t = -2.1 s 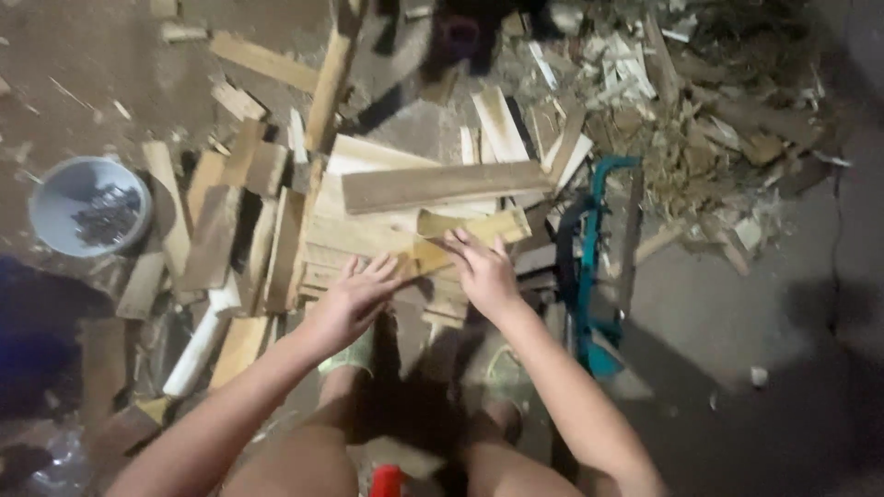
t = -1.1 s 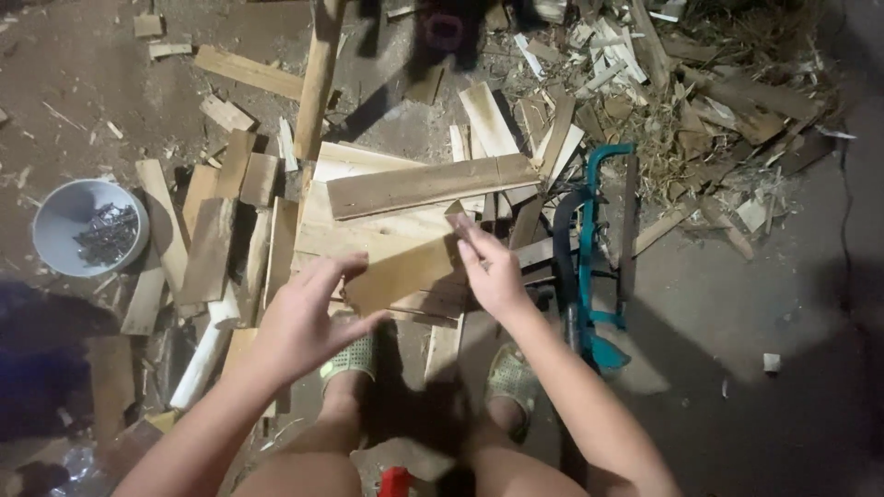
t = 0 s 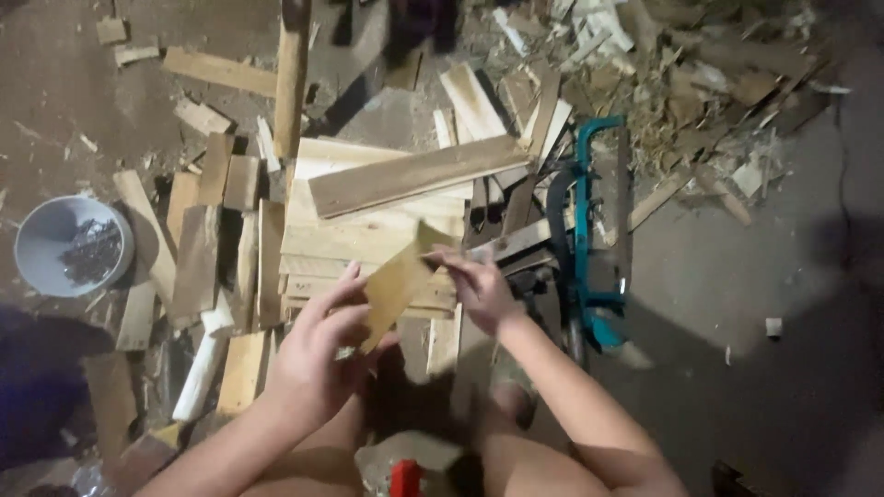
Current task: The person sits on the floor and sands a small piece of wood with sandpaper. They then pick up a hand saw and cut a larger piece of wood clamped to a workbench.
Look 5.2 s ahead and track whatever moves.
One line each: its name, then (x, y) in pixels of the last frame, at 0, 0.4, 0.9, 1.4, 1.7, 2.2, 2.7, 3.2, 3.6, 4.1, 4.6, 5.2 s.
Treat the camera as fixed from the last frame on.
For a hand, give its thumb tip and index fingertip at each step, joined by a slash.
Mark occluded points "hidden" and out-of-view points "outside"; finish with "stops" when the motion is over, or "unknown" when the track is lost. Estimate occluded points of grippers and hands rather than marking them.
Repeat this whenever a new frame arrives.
piece of sandpaper: (434, 242) (433, 243) (443, 236) (456, 235) (442, 247) stops
left hand: (389, 341)/(364, 313) (378, 333)/(326, 261) (374, 329)/(338, 264) (375, 336)/(331, 268) (374, 341)/(324, 268) (382, 337)/(328, 261) (381, 338)/(327, 260) (383, 337)/(329, 259) (382, 339)/(329, 259) (381, 342)/(327, 260) (383, 340)/(330, 260) (389, 335)/(337, 257)
right hand: (446, 269)/(428, 259) (448, 277)/(436, 262) (452, 262)/(440, 250) (475, 242)/(458, 230) (446, 265)/(435, 258) (435, 267)/(429, 261) (439, 265)/(436, 260) (436, 270)/(423, 260) (438, 265)/(433, 258) (442, 262)/(425, 250) (437, 263)/(430, 258) (438, 259)/(435, 259)

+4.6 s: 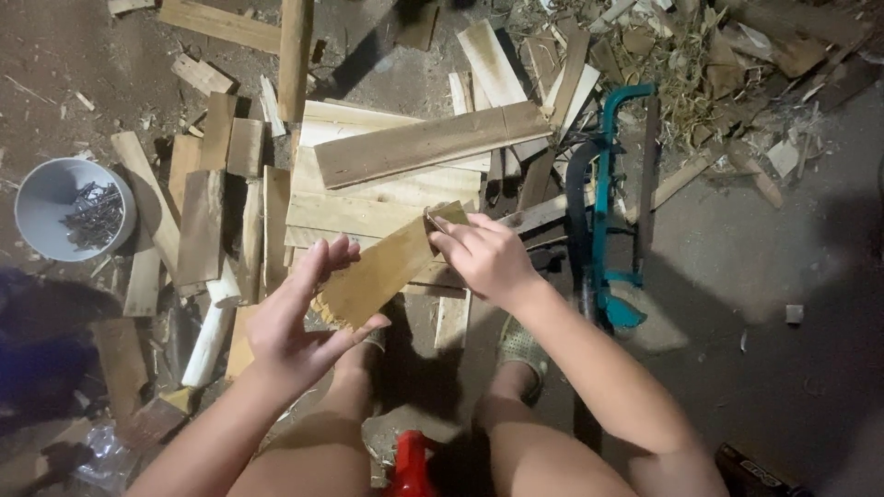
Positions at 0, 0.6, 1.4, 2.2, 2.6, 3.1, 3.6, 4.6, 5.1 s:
short yellowish wooden slat: (389, 265) (392, 265) (394, 263) (396, 265) (401, 261) (405, 256) (398, 260) (397, 267) (401, 269)
piece of sandpaper: (442, 221) (443, 219) (448, 216) (446, 219) (448, 216) (459, 204) (445, 215) (467, 186) (443, 223)
left hand: (383, 321)/(323, 236) (389, 316)/(331, 233) (386, 308)/(323, 232) (391, 315)/(329, 231) (397, 307)/(341, 225) (392, 310)/(335, 227) (400, 313)/(351, 229) (405, 316)/(377, 243) (404, 318)/(385, 271)
right hand: (442, 237)/(435, 232) (444, 233)/(440, 232) (452, 232)/(441, 221) (441, 234)/(439, 232) (447, 225)/(447, 233) (464, 222)/(458, 219) (445, 235)/(442, 230) (478, 206)/(470, 197) (454, 254)/(436, 221)

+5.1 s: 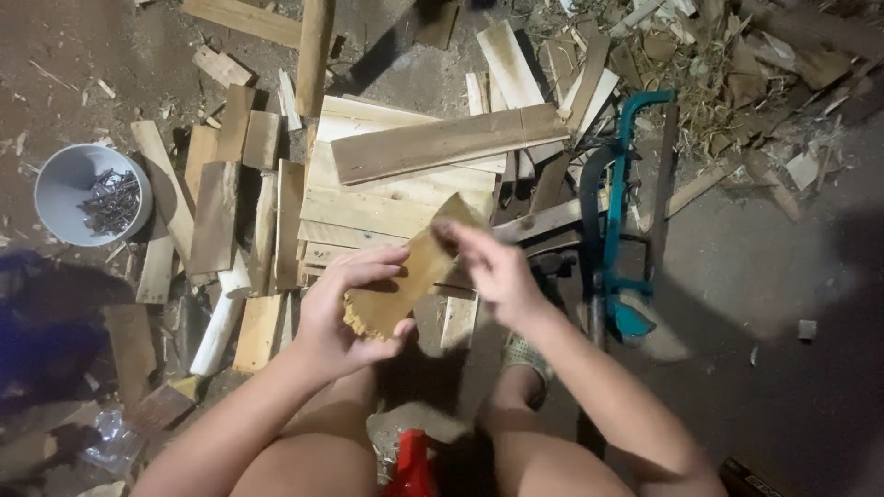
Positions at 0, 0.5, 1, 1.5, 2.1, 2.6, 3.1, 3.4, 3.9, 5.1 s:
short yellowish wooden slat: (414, 268) (396, 272) (405, 269) (409, 274) (405, 278) (405, 272) (405, 274) (377, 248) (376, 226) (224, 199)
piece of sandpaper: (454, 224) (425, 233) (460, 198) (463, 203) (437, 230) (470, 212) (463, 218) (467, 220) (524, 220) (575, 258)
left hand: (415, 317)/(398, 269) (402, 308)/(381, 271) (399, 317)/(384, 278) (403, 327)/(389, 288) (402, 336)/(387, 295) (401, 336)/(379, 290) (406, 338)/(380, 284) (346, 287)/(326, 254) (298, 227)/(310, 221) (132, 260)/(147, 247)
right hand: (465, 254)/(448, 221) (429, 265)/(413, 242) (455, 223)/(450, 200) (455, 229)/(443, 207) (449, 269)/(427, 234) (481, 242)/(474, 223) (477, 243)/(476, 227) (482, 249)/(488, 243) (530, 227)/(541, 218) (602, 258)/(598, 254)

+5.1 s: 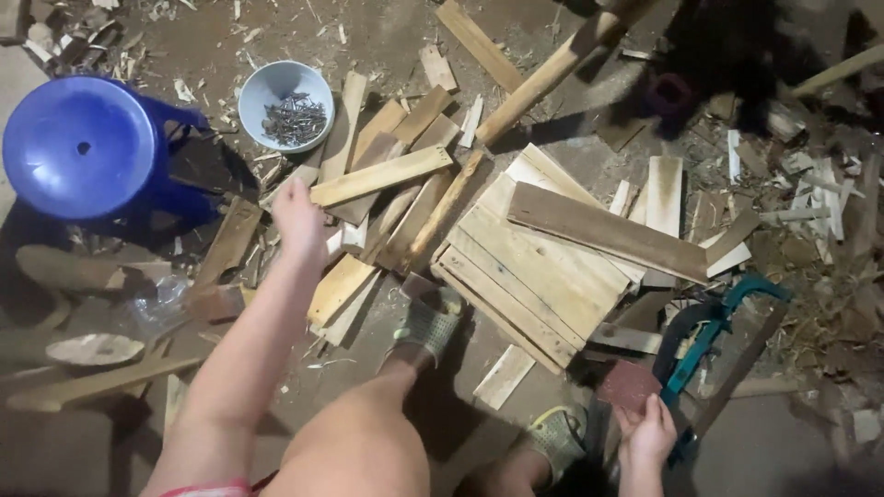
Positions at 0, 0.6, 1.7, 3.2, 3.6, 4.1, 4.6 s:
short yellowish wooden slat: (381, 175) (400, 194) stops
long brown wooden plank: (608, 232) (608, 232) (605, 273) (604, 292) (587, 280) (597, 279) (596, 280)
teal hacksaw: (693, 359) (693, 359) (693, 359) (849, 452) (805, 359) (739, 307) (728, 308)
left hand: (297, 184)/(311, 180) (446, 185)/(492, 201) (594, 255)/(574, 248) (623, 322)/(641, 275) (610, 306)/(627, 260) (629, 311)/(643, 265) (630, 315)/(641, 267)
right hand: (657, 400)/(651, 393) (645, 399)/(646, 394) (616, 431)/(624, 444) outside (725, 450)/(712, 472) (674, 413)/(670, 434) (669, 405)/(667, 432)

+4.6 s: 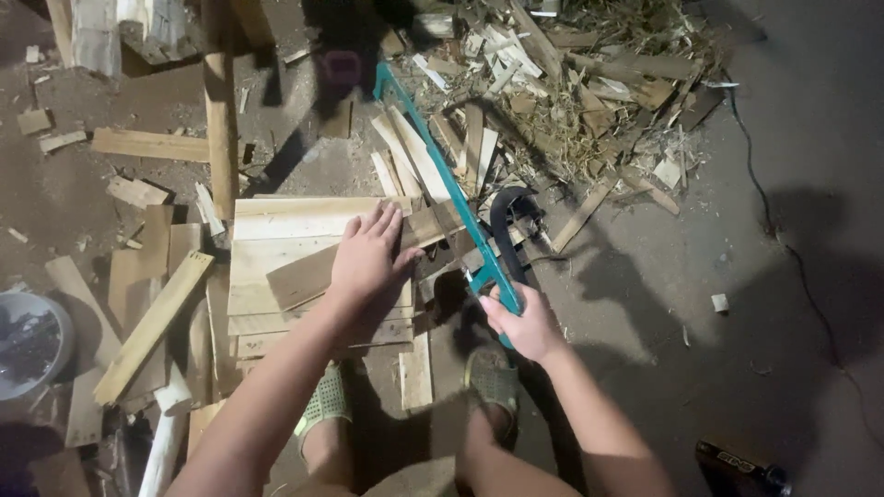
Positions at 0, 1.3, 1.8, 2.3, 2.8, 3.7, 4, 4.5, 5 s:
teal hacksaw: (454, 200) (476, 244) (487, 245) (542, 202) (474, 200) (447, 207) (454, 206) (487, 268) (490, 266)
left hand: (420, 254)/(400, 211) (415, 246)/(390, 203) (411, 244)/(386, 204) (388, 247)/(380, 246) (415, 265)/(405, 223) (422, 274)/(410, 226) stops
right hand: (481, 301)/(495, 321) (540, 384)/(542, 389) (547, 374)/(552, 378) (550, 387)/(548, 398) (508, 337)/(508, 345) (483, 310)/(493, 332) (489, 305)/(500, 326) (538, 404)/(542, 413) (547, 372)/(555, 386)

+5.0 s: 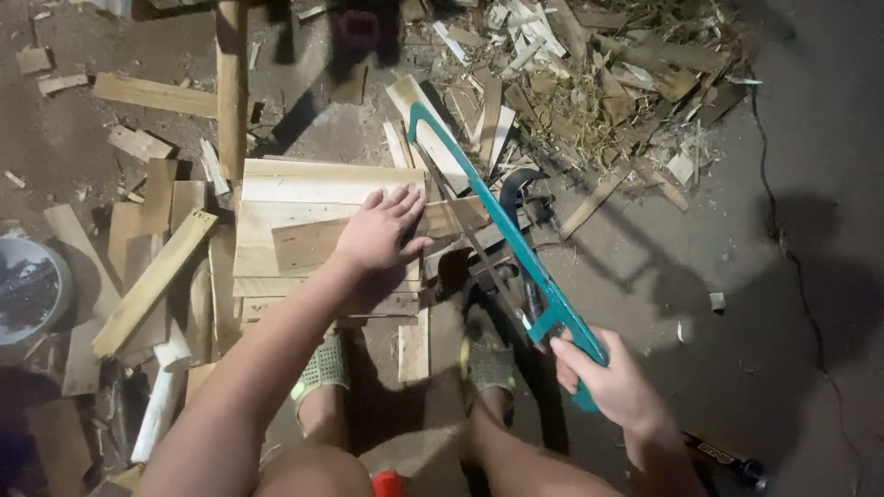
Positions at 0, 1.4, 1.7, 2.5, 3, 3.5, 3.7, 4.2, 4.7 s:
teal hacksaw: (508, 240) (459, 166) (502, 242) (491, 237) (470, 187) (476, 190) (490, 224) (462, 182) (492, 231)
right hand: (556, 349)/(564, 363) (488, 253)/(491, 282) (551, 363)/(550, 387) (530, 368)/(528, 377) (499, 308)/(499, 324) (500, 302)/(501, 327) (527, 358)/(530, 366) (498, 294)/(501, 305) (541, 358)/(542, 369)

